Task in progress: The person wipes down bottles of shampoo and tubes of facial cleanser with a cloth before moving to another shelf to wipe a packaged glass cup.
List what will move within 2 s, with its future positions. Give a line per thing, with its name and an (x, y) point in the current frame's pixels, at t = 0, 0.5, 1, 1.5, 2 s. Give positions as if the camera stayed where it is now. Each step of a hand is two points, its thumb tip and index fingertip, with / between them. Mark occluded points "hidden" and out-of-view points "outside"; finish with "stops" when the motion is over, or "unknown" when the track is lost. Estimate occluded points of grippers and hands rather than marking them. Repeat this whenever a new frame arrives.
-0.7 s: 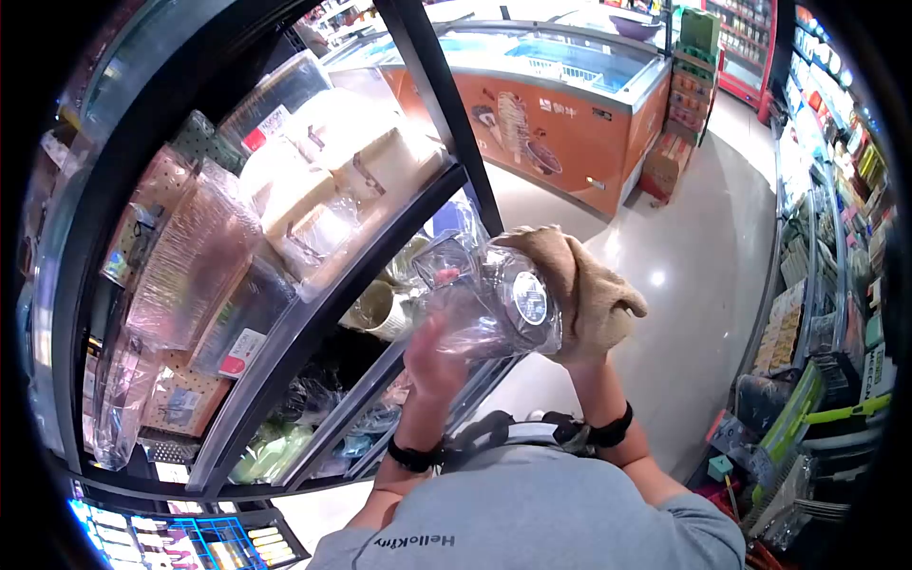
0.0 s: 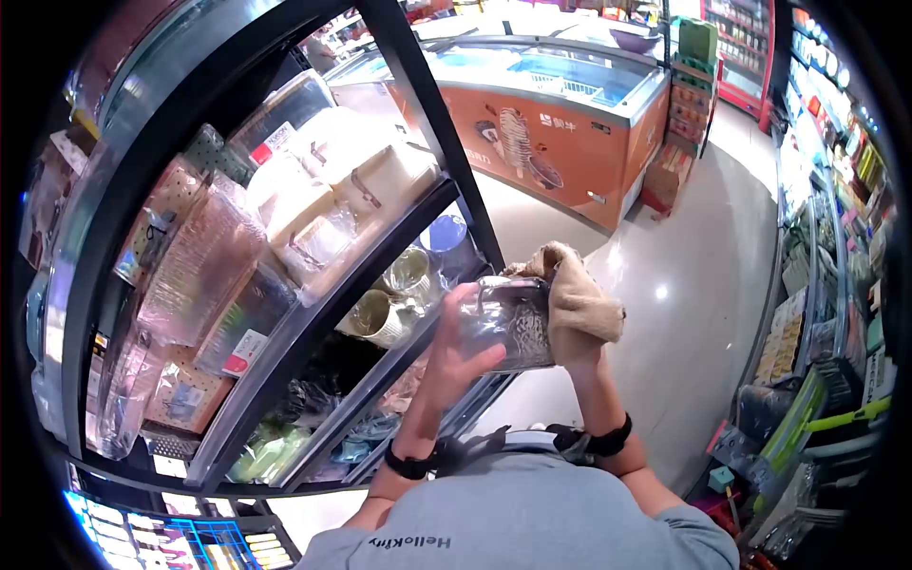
plastic-wrapped glass cup: (506, 325) (481, 326) (463, 320) (532, 298) (533, 323)
beige cloth: (579, 302) (558, 299) (538, 304) (605, 315) (597, 341)
left hand: (504, 349)/(475, 285) (471, 360)/(435, 297) (462, 358)/(409, 301) (526, 332)/(485, 273) (538, 352)/(497, 298)
right hand: (553, 287)/(547, 252) (566, 278)/(543, 251) (515, 290)/(491, 259) (555, 292)/(560, 255) (586, 307)/(558, 285)

